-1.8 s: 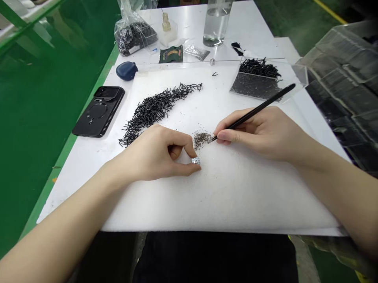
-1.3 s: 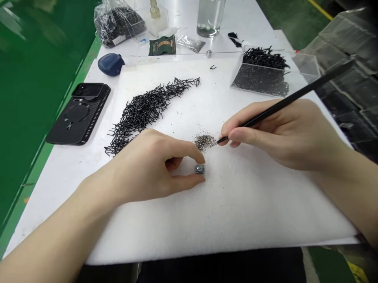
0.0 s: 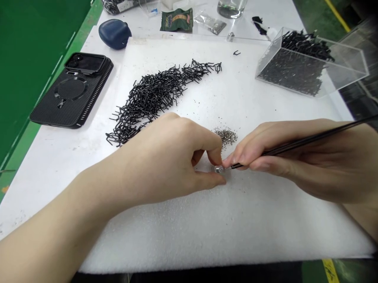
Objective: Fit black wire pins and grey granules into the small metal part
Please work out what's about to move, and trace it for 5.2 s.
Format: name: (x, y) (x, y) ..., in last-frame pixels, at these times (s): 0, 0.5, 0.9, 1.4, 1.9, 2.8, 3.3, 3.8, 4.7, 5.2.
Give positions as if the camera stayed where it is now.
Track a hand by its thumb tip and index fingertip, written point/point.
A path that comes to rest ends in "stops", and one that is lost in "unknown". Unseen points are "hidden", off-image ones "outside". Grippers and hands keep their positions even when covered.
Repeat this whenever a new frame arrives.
black tweezers: (304, 141) (310, 142) (309, 139) (305, 140) (317, 123) (328, 110) (300, 137) (298, 136) stops
right hand: (242, 168)/(242, 167) (240, 172)/(238, 169) (242, 169)/(242, 168) (241, 170)/(241, 168) (244, 155)/(241, 154) (247, 147)/(246, 146) (243, 165)/(243, 166) stops

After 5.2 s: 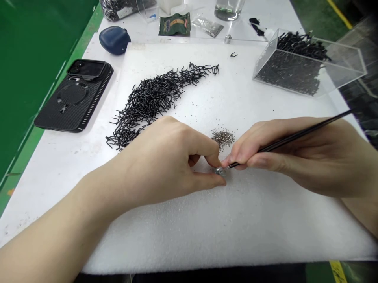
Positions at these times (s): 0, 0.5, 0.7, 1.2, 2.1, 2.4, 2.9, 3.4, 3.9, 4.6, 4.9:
black tweezers: (291, 138) (307, 117) (309, 117) (312, 120) (298, 134) (297, 135) (294, 137) (301, 135) (328, 120) (274, 150) (274, 150)
small silver metal part: (220, 171) (219, 171) (219, 170) (220, 170) (218, 170) (219, 170) (219, 170) (219, 170) (219, 170) (217, 170) (221, 180)
left hand: (218, 176)/(216, 177) (218, 175)/(215, 176) (218, 173)/(214, 174) (217, 176)/(214, 174) (217, 178)/(215, 174) (217, 176)/(216, 174) (217, 178)/(215, 175) (217, 177)/(217, 173) (218, 178)/(216, 176) (215, 177)/(221, 176) (222, 193)/(227, 185)
right hand: (238, 167)/(239, 166) (240, 146)/(244, 145) (238, 146)/(240, 147) (245, 151)/(248, 154) (241, 164)/(241, 166) (240, 164)/(241, 166) (241, 164)/(242, 165) (242, 165)/(241, 167) (253, 149)/(255, 145) (279, 119)/(257, 114) (188, 93)/(177, 98)

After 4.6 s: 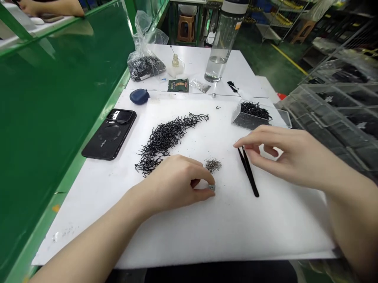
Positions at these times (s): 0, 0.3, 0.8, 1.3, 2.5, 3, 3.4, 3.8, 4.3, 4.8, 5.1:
small silver metal part: (212, 187) (215, 193) (218, 193) (228, 191) (213, 177) (214, 177) (214, 177) (214, 181) (216, 186) (215, 181) (216, 181)
black wire pin: hidden hidden hidden (240, 145) (225, 178) (226, 178) (225, 177) (227, 183) (228, 188) (228, 184) (228, 183)
left hand: (211, 191)/(215, 191) (216, 202)/(219, 196) (215, 204)/(222, 200) (230, 206)/(242, 187) (223, 187)/(216, 170) (222, 187)/(216, 170) (221, 188)/(217, 171) (222, 193)/(216, 177) (225, 200)/(216, 182) (223, 193)/(217, 176) (223, 192)/(217, 176)
right hand: (246, 154)/(233, 151) (192, 138)/(185, 140) (185, 125)/(184, 126) (239, 143)/(240, 139) (228, 183)/(233, 181) (223, 185)/(238, 164) (224, 185)/(237, 170) (226, 188)/(235, 183) (225, 192)/(234, 188) (224, 188)/(236, 184) (223, 186)/(237, 182)

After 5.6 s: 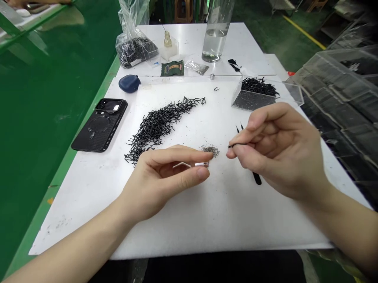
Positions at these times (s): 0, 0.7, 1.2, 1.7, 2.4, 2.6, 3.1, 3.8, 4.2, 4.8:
black tweezers: (255, 172) (255, 172) (255, 172) (255, 172) (255, 172) (255, 172) (255, 172) (289, 110) (265, 129) (264, 133)
small silver metal part: (203, 164) (211, 183) (211, 183) (211, 183) (211, 183) (211, 183) (211, 183) (211, 183) (210, 180) (209, 180)
black wire pin: (232, 145) (229, 148) (228, 147) (230, 148) (279, 78) (293, 73) hidden hidden hidden hidden
left hand: (212, 174)/(214, 160) (224, 202)/(234, 155) (215, 197)/(238, 155) (203, 185)/(233, 154) (199, 164)/(204, 136) (207, 172)/(212, 156) (200, 165)/(199, 167) (208, 184)/(215, 177) (205, 180)/(214, 177) (208, 182)/(214, 178)
right hand: (228, 154)/(249, 135) (226, 155)/(245, 137) (225, 154)/(245, 138) (226, 156)/(246, 142) (274, 86)/(281, 79) (297, 69)/(300, 68) (266, 118)/(270, 116) (243, 136)/(231, 137) (227, 150)/(222, 147) (223, 152)/(222, 150)

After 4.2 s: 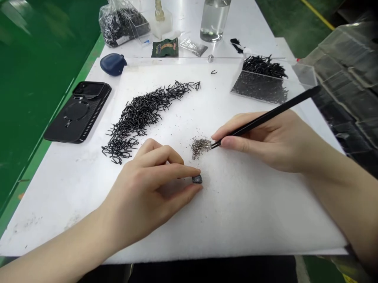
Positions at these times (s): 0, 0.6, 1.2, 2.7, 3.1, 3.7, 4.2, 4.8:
black tweezers: (266, 117) (268, 122) (266, 122) (258, 139) (258, 138) (269, 110) (271, 114) (270, 114)
right hand: (218, 144)/(213, 140) (214, 147)/(213, 144) (216, 147)/(215, 144) (215, 173)/(207, 173) (212, 172)/(206, 173) (216, 142)/(217, 141) (214, 145)/(214, 143) (214, 145)/(213, 143)

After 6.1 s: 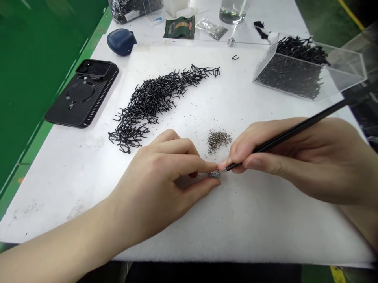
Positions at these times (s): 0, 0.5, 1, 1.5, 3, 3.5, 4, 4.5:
black tweezers: (294, 131) (285, 143) (285, 140) (283, 142) (284, 141) (283, 142) (288, 155) (282, 142)
right hand: (235, 163)/(234, 164) (234, 171)/(230, 172) (236, 169)/(232, 168) (237, 172)/(233, 171) (237, 171)/(232, 170) (239, 173)/(233, 171) (236, 176)/(228, 177) (235, 171)/(231, 169)

